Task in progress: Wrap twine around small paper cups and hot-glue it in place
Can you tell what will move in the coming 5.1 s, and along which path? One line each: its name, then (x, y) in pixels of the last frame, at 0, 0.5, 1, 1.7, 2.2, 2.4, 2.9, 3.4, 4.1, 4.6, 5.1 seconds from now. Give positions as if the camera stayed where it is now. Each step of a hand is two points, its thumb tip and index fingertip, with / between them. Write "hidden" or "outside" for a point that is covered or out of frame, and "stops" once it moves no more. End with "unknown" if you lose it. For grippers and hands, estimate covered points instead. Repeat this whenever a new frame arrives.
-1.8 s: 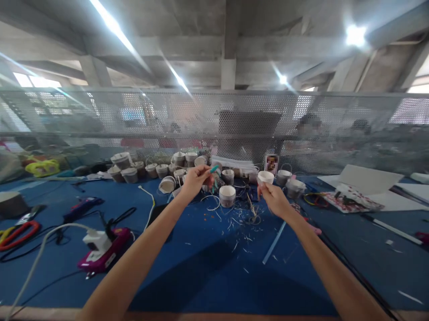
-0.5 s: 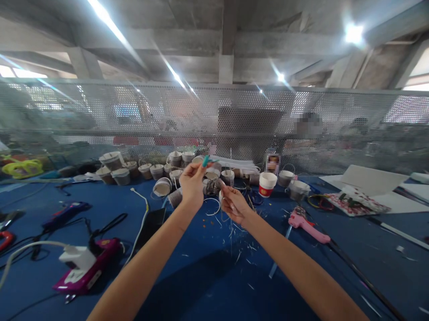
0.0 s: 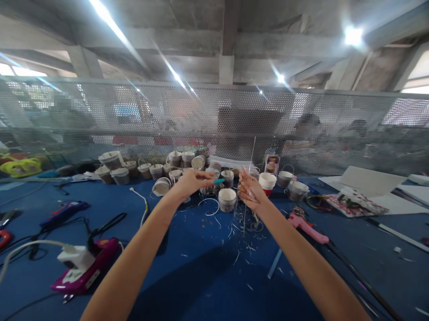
small teal tool: (219, 181) (221, 172) (208, 164) (215, 171) (219, 181) stops
thin white strip: (249, 177) (235, 183) (250, 178) (254, 154) (253, 175) stops
left hand: (214, 184)/(213, 177) (223, 175)/(221, 177) (209, 165)/(199, 162) (212, 170)/(208, 163) (217, 181)/(215, 169) (217, 181)/(214, 168) (216, 181)/(215, 169) (217, 183)/(214, 171) (218, 182)/(213, 163) stops
right hand: (242, 171)/(241, 179) (229, 180)/(229, 189) (248, 170)/(249, 181) (266, 166)/(260, 175) (259, 180)/(254, 188) stops

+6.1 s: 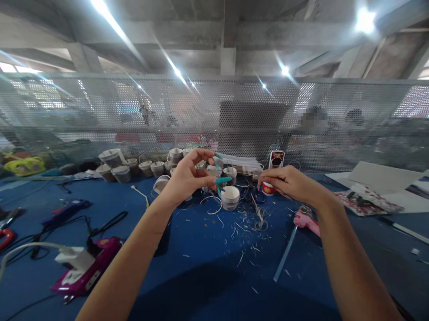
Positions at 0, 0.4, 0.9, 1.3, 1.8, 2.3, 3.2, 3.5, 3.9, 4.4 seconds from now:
thin white strip: (258, 174) (258, 173) (258, 173) (254, 175) (249, 173) (247, 171) (245, 173) stops
left hand: (219, 179)/(214, 157) (219, 180)/(212, 157) (219, 179)/(214, 157) (219, 178)/(211, 155) (217, 172)/(200, 149) (216, 173)/(200, 152) (217, 174)/(205, 154) stops
right hand: (263, 179)/(256, 186) (264, 179)/(256, 183) (263, 179)/(256, 184) (261, 179)/(253, 182) (256, 176)/(248, 174) (253, 173)/(244, 171) (249, 175)/(245, 172) (248, 175)/(245, 173) (248, 175)/(246, 174) (246, 176)/(247, 176)

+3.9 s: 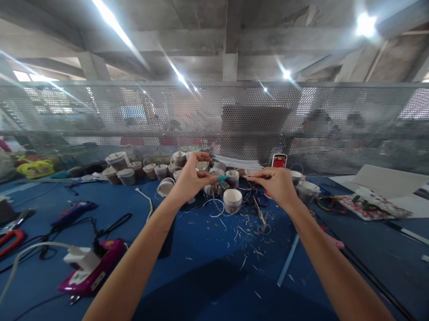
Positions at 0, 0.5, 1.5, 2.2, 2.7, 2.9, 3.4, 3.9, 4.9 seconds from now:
small teal tool: (222, 178) (221, 179) (223, 179) (222, 177) (224, 177) (222, 174) (218, 169) (222, 172) (222, 173)
thin white strip: (247, 177) (245, 179) (244, 184) (240, 184) (239, 188) (238, 188) (234, 183) stops
left hand: (218, 177)/(209, 158) (218, 177)/(210, 158) (220, 177)/(210, 159) (219, 177)/(210, 159) (220, 176)/(211, 159) (219, 174)/(210, 159) (215, 170)/(202, 158) (220, 173)/(207, 160) (220, 173)/(199, 162)
right hand: (250, 177)/(249, 177) (248, 179)/(250, 179) (244, 182)/(247, 184) (241, 182)/(248, 188) (240, 184)/(249, 191) (242, 183)/(247, 190) (236, 182)/(238, 186) (238, 183)/(239, 186) (242, 181)/(251, 191)

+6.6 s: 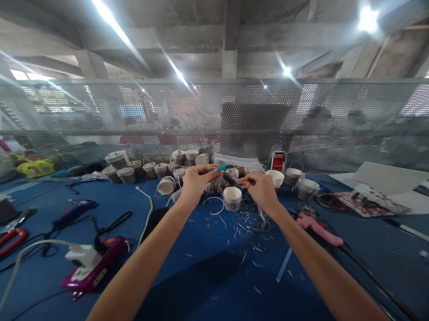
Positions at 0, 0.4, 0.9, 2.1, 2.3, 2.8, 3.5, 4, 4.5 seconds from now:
right hand: (241, 180)/(240, 184) (242, 187)/(240, 189) (243, 183)/(245, 187) (246, 178)/(250, 186) (240, 182)/(242, 186) (242, 184)/(240, 186) (239, 184)/(237, 185) (243, 185)/(246, 188) (243, 186)/(243, 189)

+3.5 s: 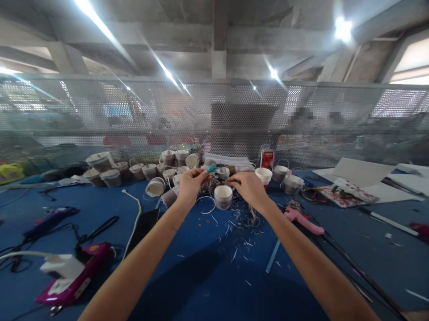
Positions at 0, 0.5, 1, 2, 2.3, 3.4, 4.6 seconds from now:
right hand: (230, 183)/(227, 184) (233, 183)/(236, 186) stops

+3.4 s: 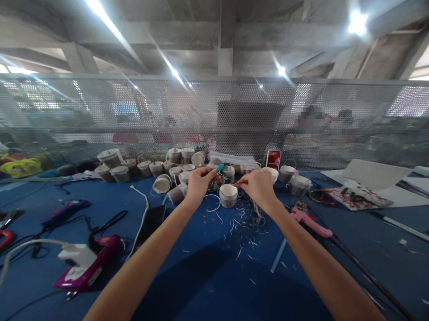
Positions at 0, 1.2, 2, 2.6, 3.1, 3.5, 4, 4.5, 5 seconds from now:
thin white strip: (235, 184) (236, 186) (235, 193) (235, 192) stops

